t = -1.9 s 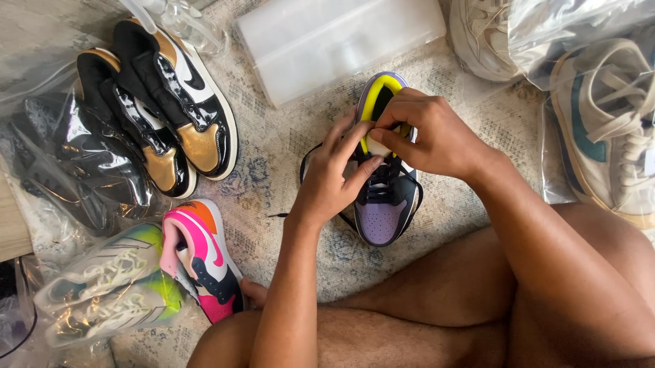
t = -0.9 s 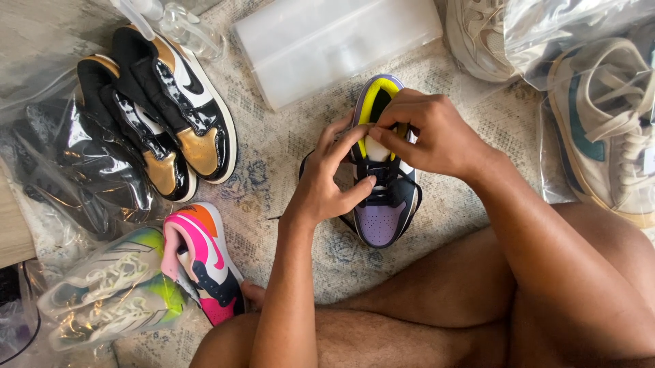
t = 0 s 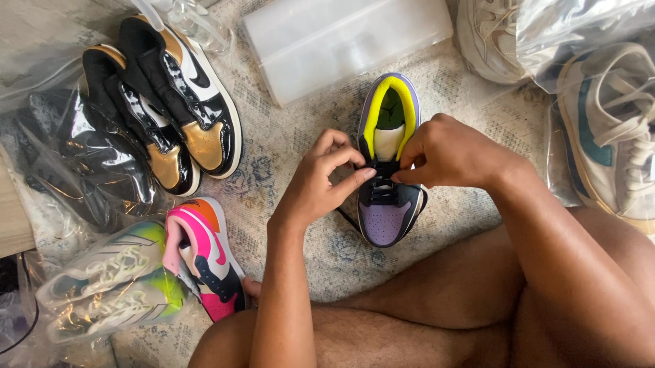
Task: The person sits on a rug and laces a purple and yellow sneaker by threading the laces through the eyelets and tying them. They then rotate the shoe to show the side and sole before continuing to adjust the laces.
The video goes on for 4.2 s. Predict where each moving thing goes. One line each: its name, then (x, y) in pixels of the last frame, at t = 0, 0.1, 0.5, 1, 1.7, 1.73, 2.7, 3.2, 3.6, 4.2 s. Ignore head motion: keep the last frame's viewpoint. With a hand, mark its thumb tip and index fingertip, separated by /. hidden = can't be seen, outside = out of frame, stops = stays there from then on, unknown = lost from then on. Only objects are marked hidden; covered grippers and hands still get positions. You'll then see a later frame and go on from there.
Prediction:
black shoelace: (383, 182) (383, 181) (384, 174) (384, 168) (386, 169) (386, 169) (391, 170) (391, 158) (360, 169) (338, 169)
left hand: (369, 172)/(361, 166) (366, 173)/(360, 172) (341, 185)/(338, 189) (301, 179)/(302, 191) (334, 173)/(333, 185) (335, 172)/(333, 181) (366, 158)/(360, 135) (392, 155)/(394, 149) (266, 144)/(266, 132) (191, 140)/(203, 122)
right hand: (403, 175)/(401, 174) (404, 178)/(404, 180) (425, 186)/(415, 184) (493, 144)/(501, 161) (525, 127)/(530, 138) (524, 128)/(530, 138) (499, 165)/(498, 175) (412, 143)/(396, 135) (406, 166)/(389, 160) (429, 192)/(412, 188)

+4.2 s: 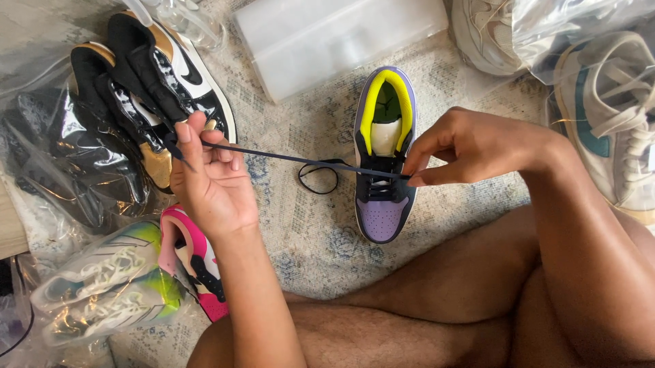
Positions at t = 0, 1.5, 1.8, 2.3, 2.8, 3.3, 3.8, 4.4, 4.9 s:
black shoelace: (333, 167) (379, 177) stops
left hand: (181, 140)/(194, 121) (335, 136)/(346, 134) (342, 138)/(347, 130) (340, 135)/(340, 126) (337, 121)/(347, 121) (349, 150)/(346, 148) (344, 154)/(345, 152) (352, 151)/(352, 147) (356, 152)/(357, 142)
right hand: (425, 188)/(408, 185) (381, 157)/(367, 128) (369, 149)/(366, 128) (369, 143)/(372, 132) (375, 136)/(374, 134) (377, 135)/(380, 125) (379, 122)/(382, 117) (388, 133)/(378, 122) (383, 142)/(376, 131)

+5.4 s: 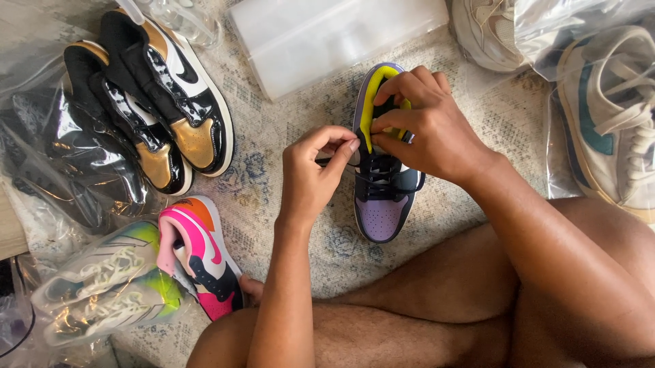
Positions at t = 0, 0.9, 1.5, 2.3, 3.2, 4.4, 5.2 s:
black shoelace: (380, 178) (383, 179) (383, 179) (383, 179) (354, 164) (378, 169) (377, 172)
left hand: (356, 148)/(355, 142) (374, 152)/(372, 123) (374, 152)/(372, 122) (373, 151)/(370, 120) (279, 140)/(272, 105) (379, 155)/(372, 132) (350, 150)/(348, 142)
right hand: (381, 139)/(377, 130) (395, 139)/(386, 116) (382, 136)/(377, 124) (384, 133)/(378, 117) (389, 133)/(388, 130) (387, 137)/(384, 121) (382, 145)/(384, 138)

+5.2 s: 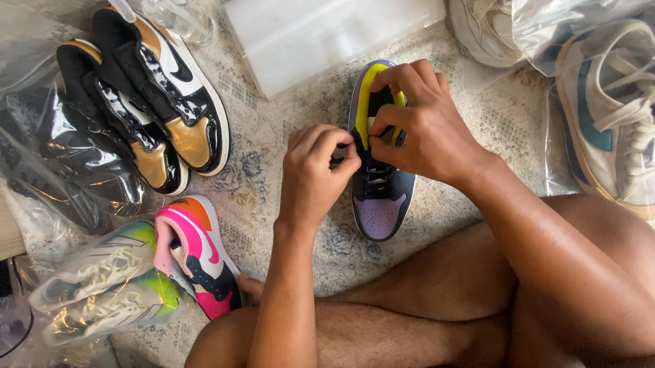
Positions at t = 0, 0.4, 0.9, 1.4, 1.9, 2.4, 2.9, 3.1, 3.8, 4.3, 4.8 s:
left hand: (348, 149)/(345, 142) (348, 150)/(351, 128) (363, 153)/(362, 117) (365, 152)/(364, 121) (363, 154)/(362, 123) (364, 154)/(363, 126) (354, 155)/(362, 124) (352, 150)/(362, 125) stops
right hand: (380, 144)/(382, 137) (385, 140)/(396, 137) (379, 145)/(388, 140) (380, 143)/(387, 141) (385, 142)/(393, 140) (387, 142)/(397, 139) (385, 145)/(395, 139) (382, 142)/(378, 132) (381, 147)/(386, 142) (383, 145)/(384, 139) (382, 146)/(387, 132)

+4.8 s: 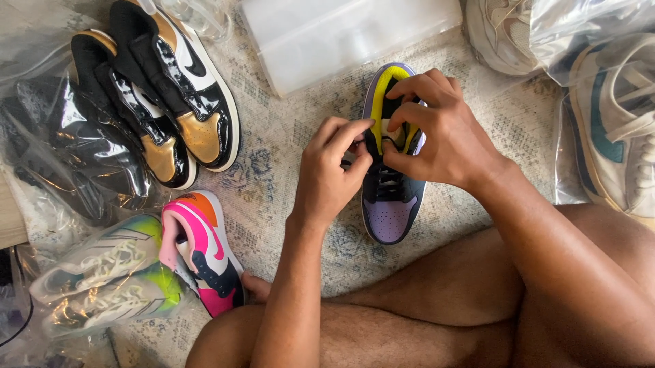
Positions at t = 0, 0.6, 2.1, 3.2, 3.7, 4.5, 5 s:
left hand: (360, 150)/(371, 123) (374, 156)/(380, 127) (365, 151)/(378, 124) (359, 148)/(361, 117) (372, 159)/(365, 122) (376, 159)/(371, 141) (372, 150)/(369, 146)
right hand: (393, 147)/(398, 133) (394, 148)/(395, 134) (395, 145)/(408, 145) (397, 143)/(408, 140) stops

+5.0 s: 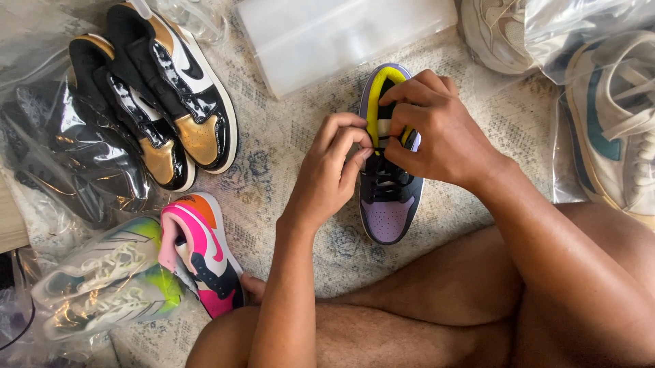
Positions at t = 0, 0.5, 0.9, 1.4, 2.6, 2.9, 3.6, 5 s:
purple and yellow sneaker: (390, 156) (390, 158) (391, 159) (391, 160) (378, 166) (378, 166) (383, 163) (385, 160)
black shoelace: (385, 177) (385, 177) (386, 178) (387, 181) (339, 157) (332, 172) (380, 175) (390, 173)
left hand: (369, 151)/(366, 147) (364, 147)/(378, 130) (377, 154)/(379, 131) (380, 160)/(372, 133) (245, 158)/(261, 190) (264, 140)/(263, 169) (377, 177)/(371, 174) (393, 163)/(385, 152)
right hand: (395, 145)/(401, 141) (394, 147)/(405, 145) (391, 145)/(396, 141) (392, 145)/(400, 144) (451, 100)/(464, 138) (388, 155)/(391, 148) (395, 156)/(393, 150) (424, 180)/(410, 168)

